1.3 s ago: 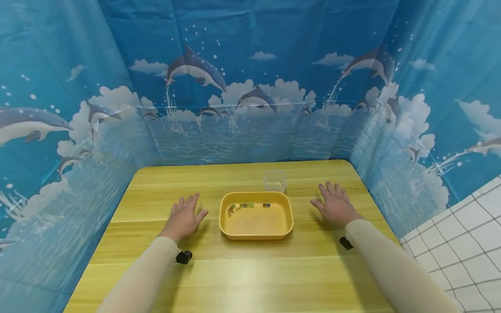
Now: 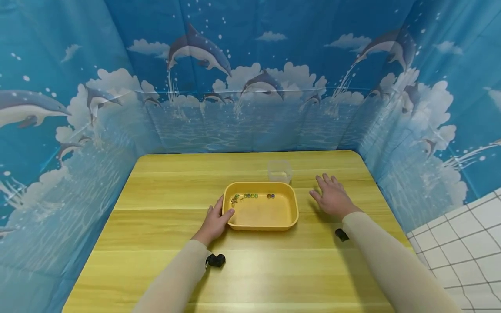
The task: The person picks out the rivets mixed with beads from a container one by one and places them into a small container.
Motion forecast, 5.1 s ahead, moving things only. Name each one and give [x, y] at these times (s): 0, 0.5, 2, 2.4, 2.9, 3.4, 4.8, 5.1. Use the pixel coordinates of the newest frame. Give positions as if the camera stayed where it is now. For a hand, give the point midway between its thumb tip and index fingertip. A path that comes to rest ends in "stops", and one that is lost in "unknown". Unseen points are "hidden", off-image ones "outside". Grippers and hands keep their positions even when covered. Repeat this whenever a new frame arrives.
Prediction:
right hand: [321, 184] [316, 181] [263, 187] [254, 193] [252, 193] [250, 199] [248, 205] [248, 205]

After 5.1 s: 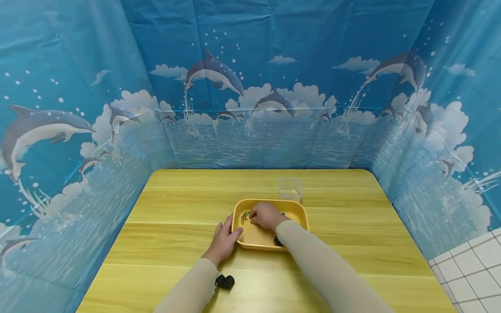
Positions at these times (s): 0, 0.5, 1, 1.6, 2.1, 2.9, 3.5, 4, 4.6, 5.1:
small metal rivet: hidden hidden hidden [251, 219] [251, 218] [252, 214] [254, 212] [258, 206] [267, 196] [277, 189]
right hand: [257, 221] [258, 221] [258, 222] [258, 222] [258, 222] [260, 216] [263, 213] [266, 207] [274, 196] [284, 189]

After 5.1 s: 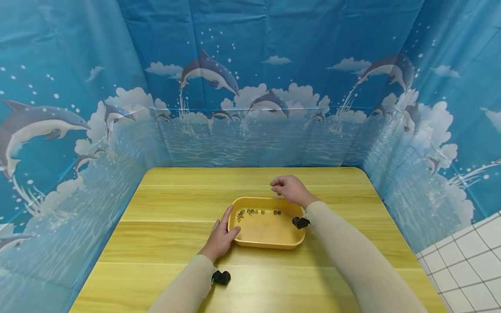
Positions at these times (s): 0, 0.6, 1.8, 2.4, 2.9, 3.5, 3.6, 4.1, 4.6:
small metal rivet: [272, 187] [282, 184] [280, 183] hidden hidden hidden hidden hidden hidden
right hand: [279, 187] [289, 183] [288, 182] [288, 182] [284, 183] [272, 193] [271, 196] [265, 205] [261, 210]

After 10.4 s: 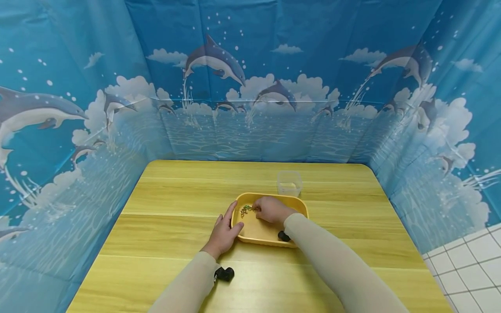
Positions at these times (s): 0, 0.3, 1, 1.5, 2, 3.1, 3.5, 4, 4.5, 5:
small metal rivet: hidden hidden hidden hidden hidden [255, 215] [255, 215] [257, 212] [266, 202] [277, 190]
right hand: [261, 213] [262, 213] [261, 213] [262, 212] [262, 212] [261, 216] [263, 217] [264, 215] [273, 203] [284, 191]

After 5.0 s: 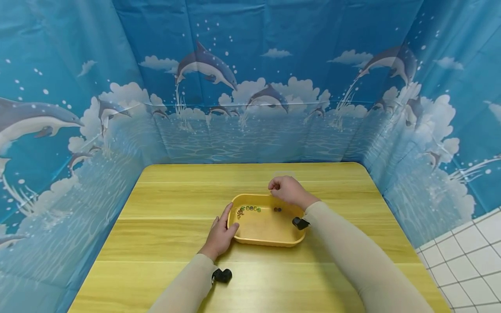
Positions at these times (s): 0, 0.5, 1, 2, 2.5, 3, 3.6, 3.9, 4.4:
small metal rivet: [271, 190] [284, 182] [288, 181] [290, 182] [290, 182] hidden hidden hidden hidden
right hand: [278, 191] [291, 182] [295, 181] [298, 182] [297, 182] [297, 182] [280, 182] [264, 198] [256, 206]

